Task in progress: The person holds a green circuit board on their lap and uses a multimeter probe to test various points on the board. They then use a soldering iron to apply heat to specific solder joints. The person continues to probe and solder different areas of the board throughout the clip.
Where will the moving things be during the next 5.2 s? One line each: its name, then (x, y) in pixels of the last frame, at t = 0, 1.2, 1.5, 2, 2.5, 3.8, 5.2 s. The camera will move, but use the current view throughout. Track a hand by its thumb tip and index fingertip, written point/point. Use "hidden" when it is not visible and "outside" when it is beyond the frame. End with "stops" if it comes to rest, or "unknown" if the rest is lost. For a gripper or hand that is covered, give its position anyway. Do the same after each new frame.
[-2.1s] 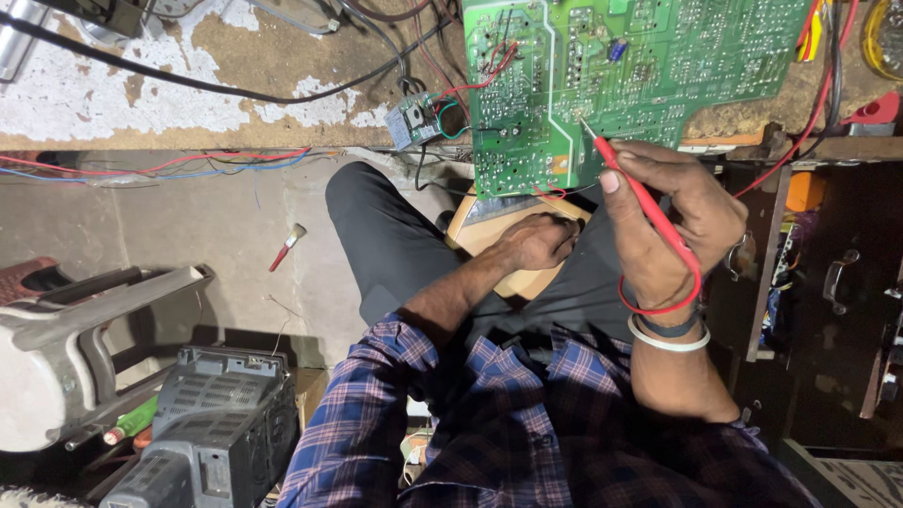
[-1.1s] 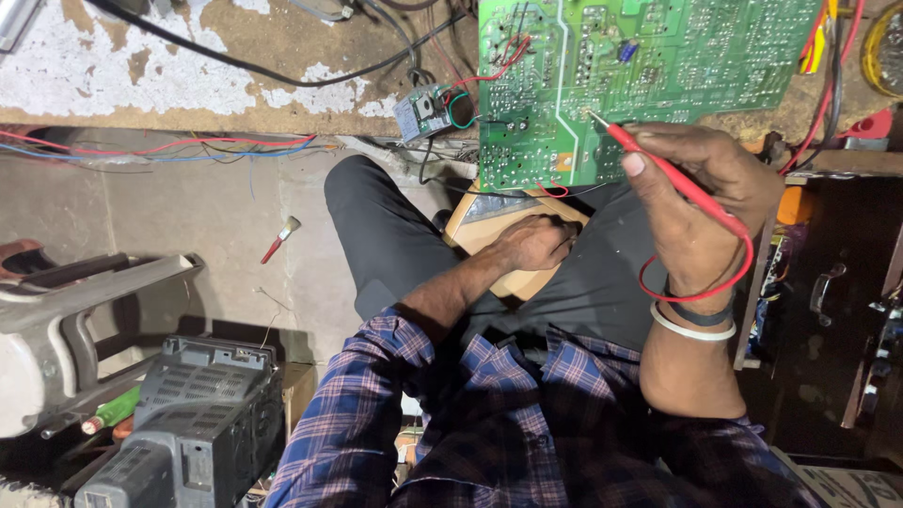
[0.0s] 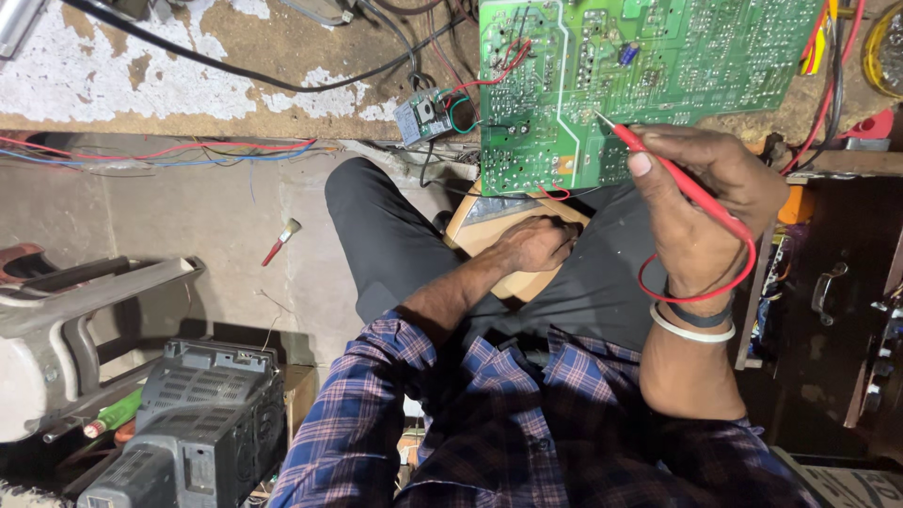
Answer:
red multimeter probe: (672, 172) (626, 207) (627, 208) (630, 204) (631, 208) stops
right hand: (633, 156)/(658, 143) (599, 178)/(616, 172) (603, 177)/(622, 176) (602, 178)/(624, 175) (605, 177)/(626, 178) (606, 181)/(627, 176) (603, 187)/(622, 182)

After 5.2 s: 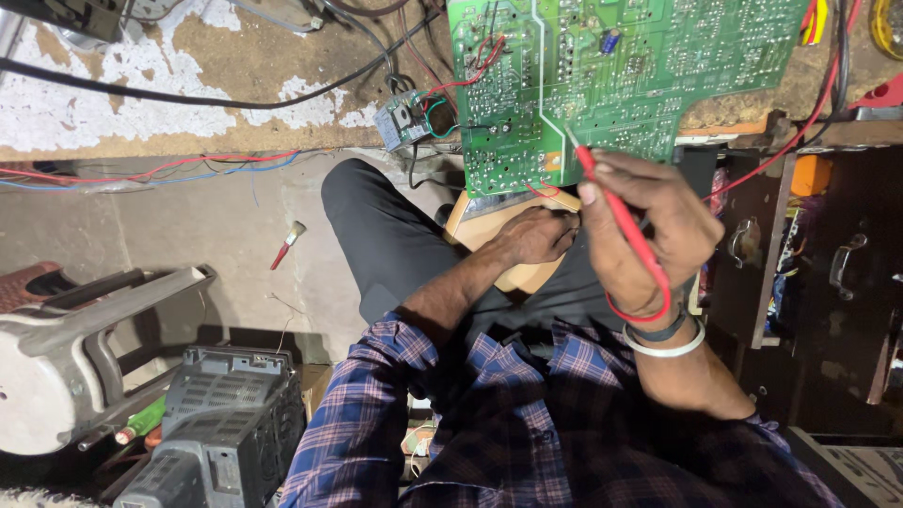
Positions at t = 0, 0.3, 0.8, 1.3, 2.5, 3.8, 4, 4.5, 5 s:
red multimeter probe: (617, 206) (621, 204) (626, 197) (629, 194) (627, 196) (664, 140) (661, 137) (694, 134) (867, 84)
right hand: (586, 178)/(607, 172) (590, 176)/(610, 169) (593, 169)/(615, 166) (594, 171)/(617, 165) (598, 174)/(620, 171) (626, 107)/(656, 108) (621, 105)/(655, 104) (674, 111)/(701, 103) (864, 57)/(876, 30)

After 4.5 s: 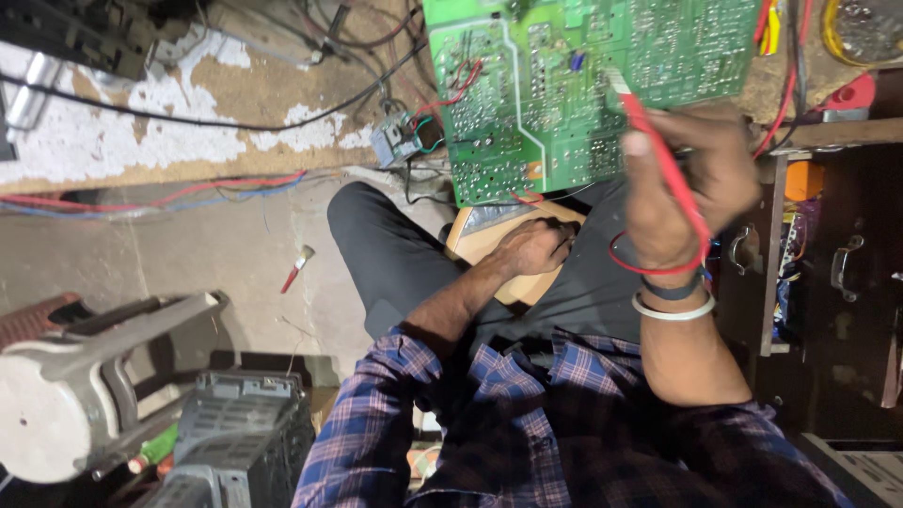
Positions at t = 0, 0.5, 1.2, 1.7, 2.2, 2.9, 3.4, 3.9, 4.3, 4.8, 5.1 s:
red multimeter probe: (657, 150) (817, 98) (800, 99) (798, 95) (799, 97) (802, 100) (806, 95) (806, 94) (808, 92) (805, 79) (790, 55)
left hand: (566, 247)/(572, 238) (566, 249)/(569, 241) (566, 247)/(567, 241) (568, 248)/(569, 242) (568, 250)/(572, 242) (518, 308)/(512, 305) (526, 310)/(520, 314) (529, 305)/(525, 309) (533, 303)/(525, 307) (533, 303)/(525, 306) (544, 292)/(530, 303)
right hand: (637, 129)/(661, 121) (810, 74)/(820, 50) (784, 72)/(794, 47) (788, 73)/(794, 50) (788, 71)/(798, 47) (788, 75)/(794, 51) (790, 71)/(799, 47) (790, 70)/(801, 47) (794, 63)/(801, 42) (778, 56)/(819, 49) (790, 60)/(808, 36)

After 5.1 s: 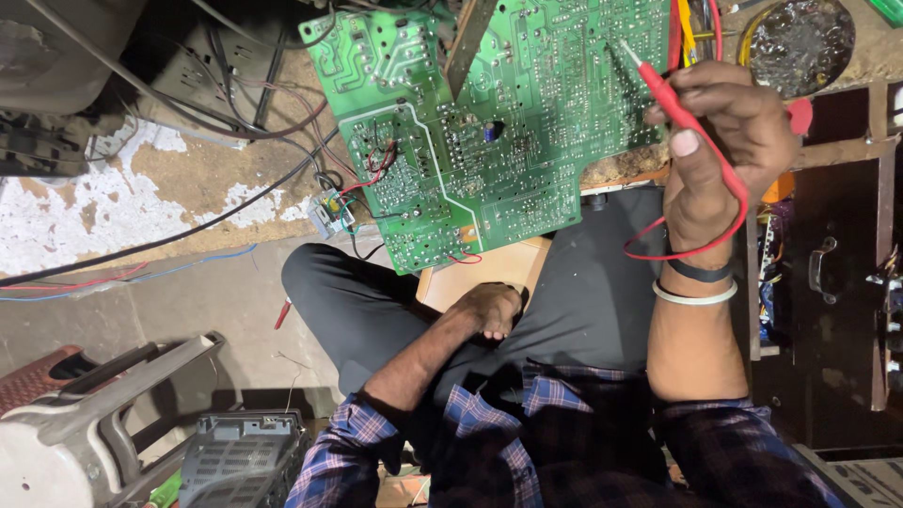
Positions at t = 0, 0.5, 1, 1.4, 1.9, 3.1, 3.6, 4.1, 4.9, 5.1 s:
red multimeter probe: (683, 120) (680, 97) (675, 94) (667, 93) (669, 96) (653, 99) (652, 98) (656, 96) (652, 88) (648, 89)
left hand: (519, 315)/(507, 328) (518, 318)/(507, 329) (516, 319)/(506, 312) (462, 296)/(447, 277) (412, 280)/(383, 259) (399, 274)/(382, 264) stops
right hand: (680, 128)/(700, 97) (688, 113)/(690, 86) (678, 115)/(684, 79) (670, 117)/(678, 84) (670, 115)/(676, 80) (651, 129)/(660, 86) (649, 127)/(661, 88) (653, 121)/(664, 85) stops

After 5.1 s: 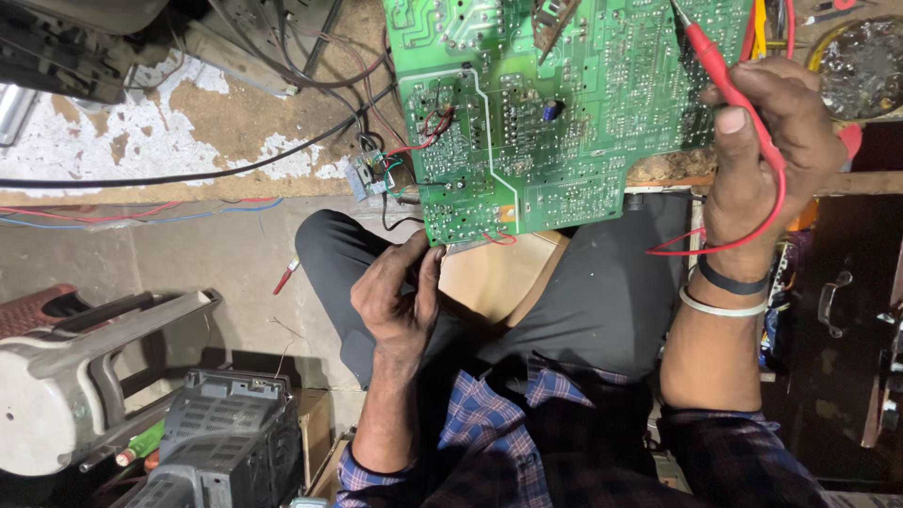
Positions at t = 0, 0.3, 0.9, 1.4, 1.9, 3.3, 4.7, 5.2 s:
red multimeter probe: (727, 85) (727, 87) (753, 86) (755, 88) (764, 96) (745, 74) (775, 94) (773, 99)
left hand: (437, 244)/(424, 234) (438, 245)/(425, 235) (439, 242)/(431, 227) (434, 237)/(431, 221) (439, 233)/(434, 216) (441, 242)/(434, 230) (444, 236)/(436, 215) (446, 239)/(436, 218)
right hand: (723, 115)/(739, 78) (720, 117)/(737, 81) (740, 110)/(756, 75) (740, 114)/(759, 77) (747, 120)/(771, 80) (742, 99)/(753, 67) (747, 123)/(785, 79) (744, 127)/(779, 81)

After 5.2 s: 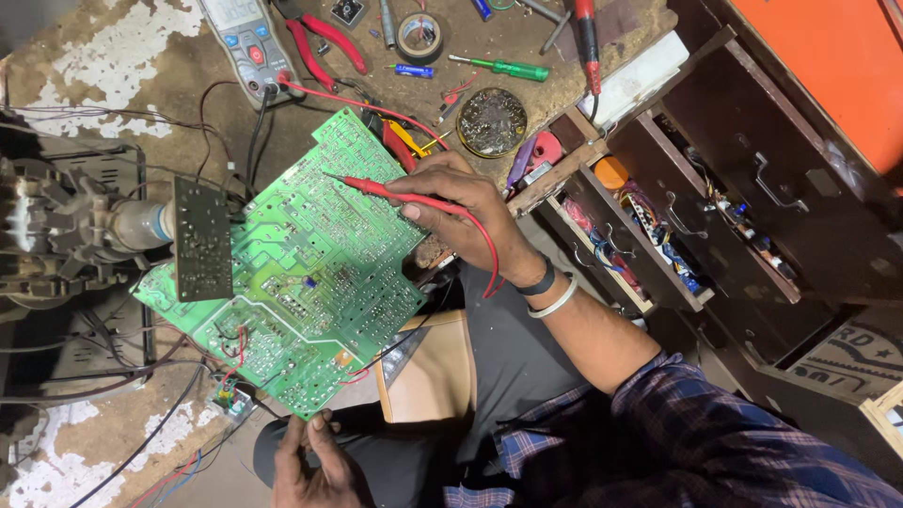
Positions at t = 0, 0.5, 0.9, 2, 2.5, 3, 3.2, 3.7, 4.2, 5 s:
red multimeter probe: (401, 196) (391, 196) (393, 198) (385, 191) (379, 196) (406, 200) (417, 205) (463, 211) (401, 304) (368, 311)
left hand: (312, 416)/(296, 406) (313, 420)/(300, 409) (310, 418)/(292, 412) (318, 418)/(304, 413) (316, 424)/(302, 421) (324, 423)/(310, 424) (325, 446)/(330, 451) (343, 498)/outside outside outside
right hand: (403, 219)/(393, 187) (400, 216)/(391, 188) (398, 216)/(389, 188) (392, 205)/(387, 180) (387, 213)/(389, 191) (405, 212)/(416, 184) (409, 214)/(425, 186) (463, 212)/(466, 199) (395, 306)/(399, 285) (359, 321)/(364, 295)

